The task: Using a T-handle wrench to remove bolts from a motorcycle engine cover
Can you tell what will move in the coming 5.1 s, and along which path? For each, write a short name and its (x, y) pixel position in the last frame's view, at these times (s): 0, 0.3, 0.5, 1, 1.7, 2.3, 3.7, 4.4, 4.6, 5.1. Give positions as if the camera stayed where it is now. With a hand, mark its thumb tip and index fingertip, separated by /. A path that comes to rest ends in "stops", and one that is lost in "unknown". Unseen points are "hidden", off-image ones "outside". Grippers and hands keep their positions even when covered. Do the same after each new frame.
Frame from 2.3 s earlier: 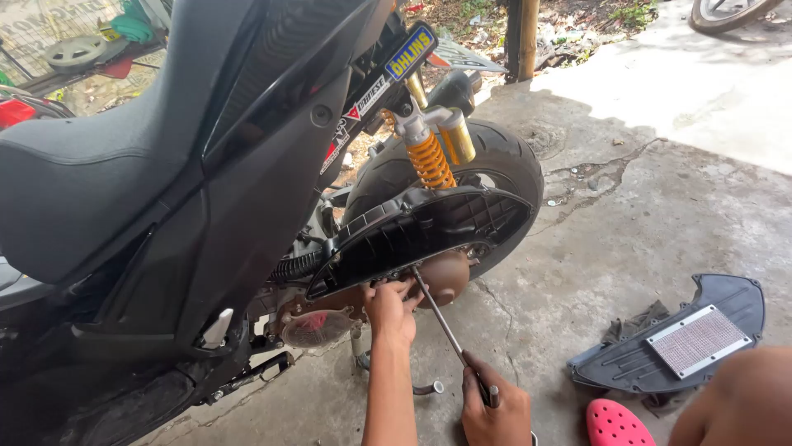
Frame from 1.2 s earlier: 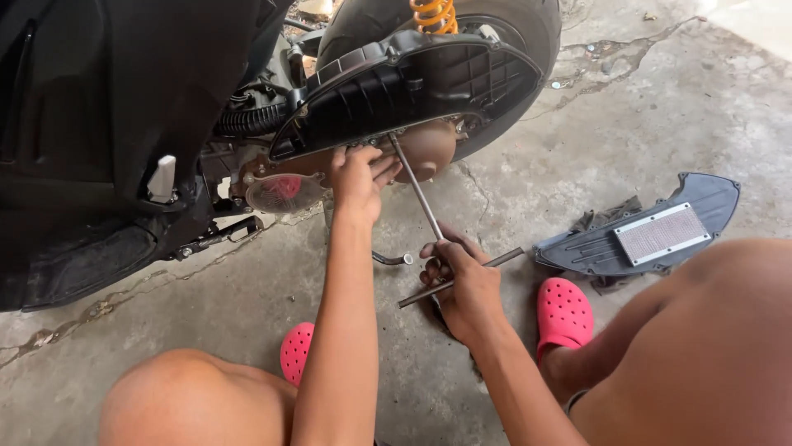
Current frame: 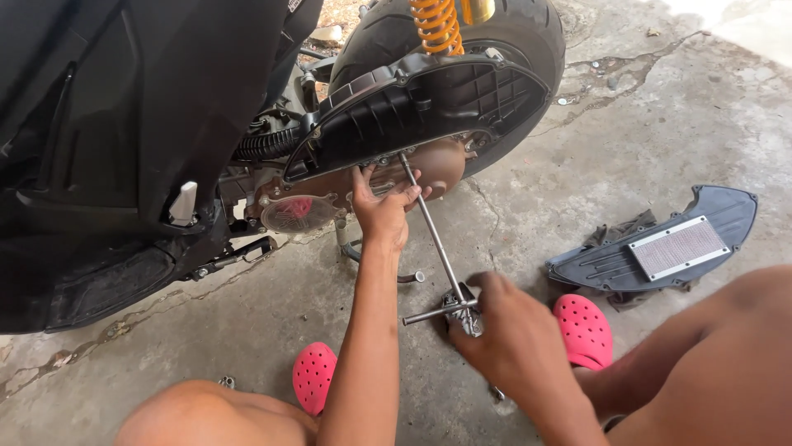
left hand: (412, 188)/(374, 158) (415, 183)/(380, 154) (416, 184)/(379, 155) (416, 182)/(379, 156) (425, 193)/(436, 200) (427, 185)/(433, 199) (431, 197)/(438, 194) (439, 197)/(429, 203) (438, 195)/(436, 198) (431, 198)/(437, 196)
right hand: (451, 328)/(481, 284) (458, 286)/(452, 324) (465, 285)/(449, 305) (450, 315)/(471, 303) (464, 285)/(447, 297) (454, 309)/(476, 296) (471, 317)/(476, 315) (448, 311)/(488, 324) (475, 289)/(469, 330) (465, 309)/(516, 324)

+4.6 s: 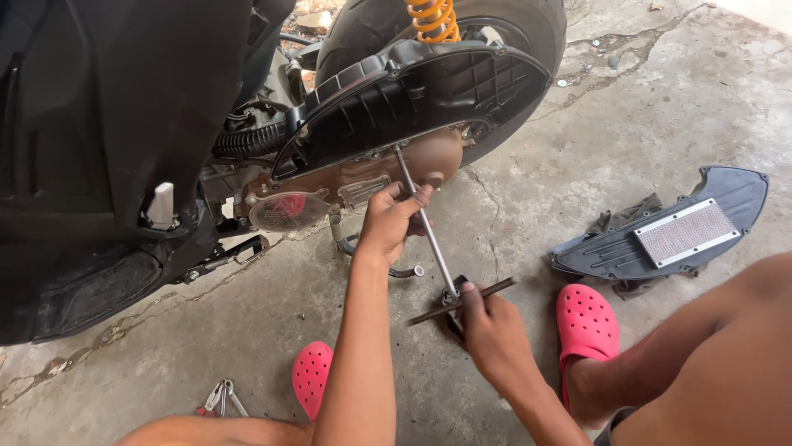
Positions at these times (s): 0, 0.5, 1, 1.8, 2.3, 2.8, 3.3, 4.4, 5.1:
metal T-handle wrench: (429, 232) (435, 232) (431, 230) (429, 230) (428, 228) (433, 229) (424, 229) (420, 228) (418, 301)
left hand: (427, 191)/(425, 194) (420, 194)/(426, 192) (413, 190)/(422, 188) (408, 187)/(409, 190) (408, 181)/(408, 185) (410, 185)/(422, 180) (403, 180)/(416, 175) (402, 182)/(411, 176) (419, 271)/(424, 286)
right hand: (468, 288)/(463, 331) (458, 310)/(511, 323) (468, 320)/(488, 317) (454, 308)/(471, 307) (449, 313)/(492, 326) (484, 283)/(466, 322) (447, 293)/(429, 309) (474, 281)/(434, 295) (492, 318)/(501, 321)

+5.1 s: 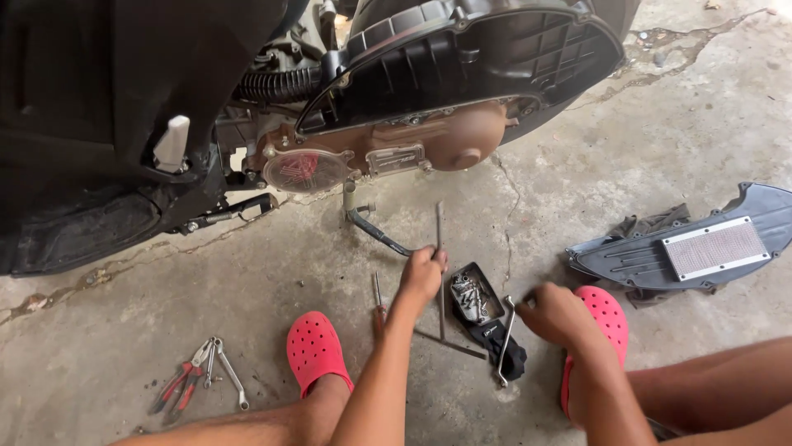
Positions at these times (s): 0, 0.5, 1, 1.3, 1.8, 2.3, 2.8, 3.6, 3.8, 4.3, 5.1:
metal T-handle wrench: (441, 282) (444, 348) (441, 343) (436, 340) (437, 342) (444, 333) stops
small silver bolt: hidden hidden hidden hidden hidden hidden (405, 152) (406, 120) (404, 119) (361, 123) (348, 119)
left hand: (446, 252)/(449, 268) (437, 317)/(442, 323) (443, 305)/(440, 302) (449, 303)/(450, 299) (442, 294)/(442, 289) (334, 133)/(343, 136) (324, 102)/(342, 115) (327, 117)/(336, 112) (330, 120)/(339, 114) (328, 149)/(337, 121) (318, 155)/(319, 119)
right hand: (520, 310)/(526, 315) (484, 287)/(477, 287) (474, 274)/(467, 269) (467, 273)/(464, 271) (472, 272)/(477, 280) (452, 251)/(459, 253) (408, 167)/(412, 170) (409, 132)/(413, 141) (409, 129)/(415, 139) (369, 135)/(372, 129) (354, 128)/(360, 133)

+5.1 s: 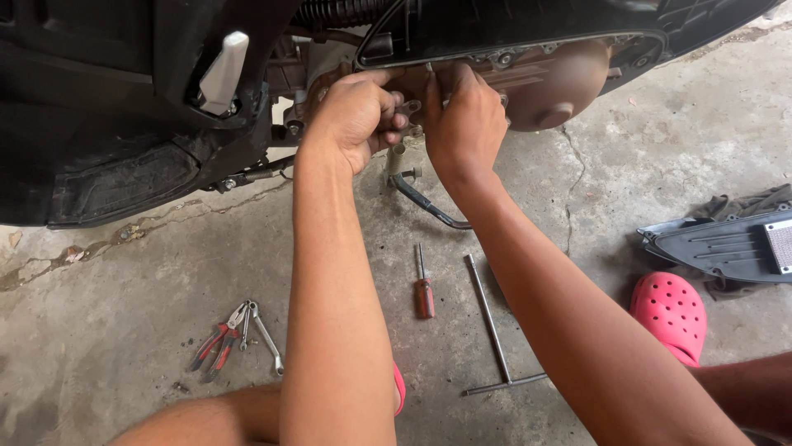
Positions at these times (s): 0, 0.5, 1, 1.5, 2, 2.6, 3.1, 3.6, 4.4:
metal T-handle wrench: (490, 323) (490, 323) (490, 323) (490, 323) (498, 336) (471, 291) (475, 222) (460, 204) (459, 201)
small silver bolt: (429, 68) (434, 72) (439, 76) (443, 79) (443, 79) (443, 79) (443, 79) (443, 79) hidden
left hand: (390, 114)/(387, 69) (386, 112)/(405, 75) (387, 116)/(412, 86) (411, 122)/(426, 105) (506, 293)/(507, 299) (462, 246)/(457, 253) (453, 123)/(462, 138) (456, 119)/(450, 87) (452, 117)/(448, 89)
right hand: (435, 81)/(442, 88) (427, 71)/(441, 85) (421, 86)/(438, 86) (458, 208)/(473, 208) (511, 356)/(523, 360) (508, 320)/(499, 334) (527, 389)/(499, 268) (472, 359)/(475, 231) (474, 354)/(482, 224)

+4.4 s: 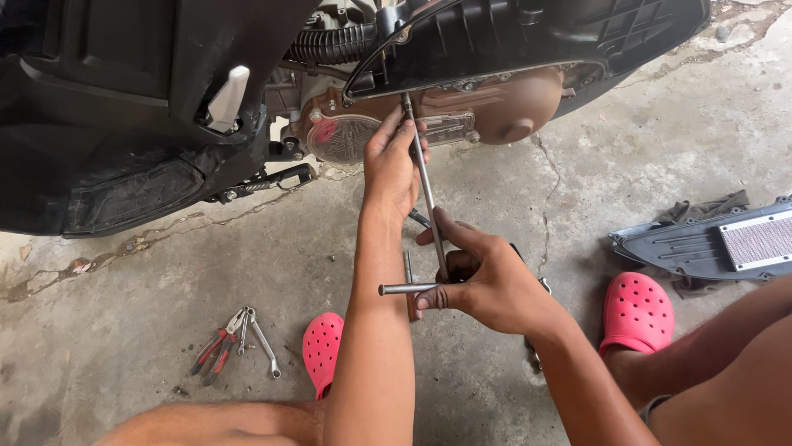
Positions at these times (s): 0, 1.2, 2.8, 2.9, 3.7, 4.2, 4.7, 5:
metal T-handle wrench: (428, 198) (427, 199) (412, 203) (405, 210) (417, 200) (434, 200) (450, 181) (448, 190)
left hand: (413, 124)/(410, 101) (424, 149)/(425, 163) (410, 173)/(418, 159) (405, 173)/(413, 161) (421, 168)/(434, 164) (441, 185)/(433, 183) (449, 167)/(452, 170) (451, 163)/(442, 169)
right hand: (421, 308)/(432, 207) (504, 199)/(489, 208) unknown

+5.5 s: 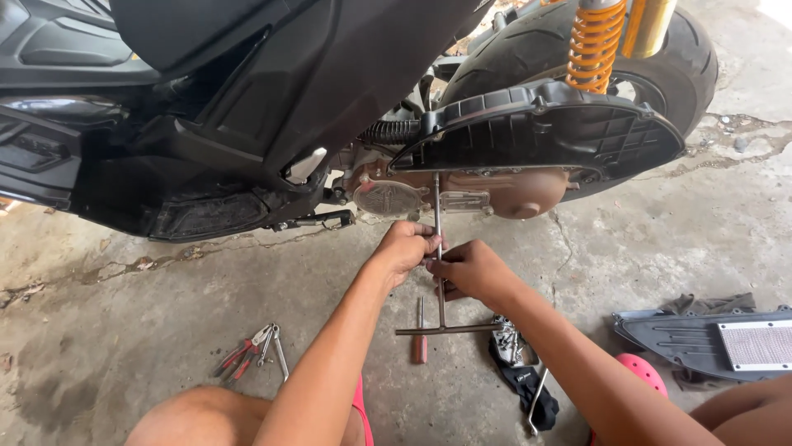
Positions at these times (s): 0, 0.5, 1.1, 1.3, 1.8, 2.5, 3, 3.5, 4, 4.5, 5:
right hand: (433, 267)/(438, 274) (431, 258)/(426, 265) (428, 269)/(438, 272) (436, 259)/(435, 262) (427, 270)/(438, 274) (432, 262)/(447, 276) (433, 254)/(429, 269) (430, 268)/(455, 285) (433, 262)/(441, 277) (433, 262)/(433, 272) (433, 261)/(432, 273)

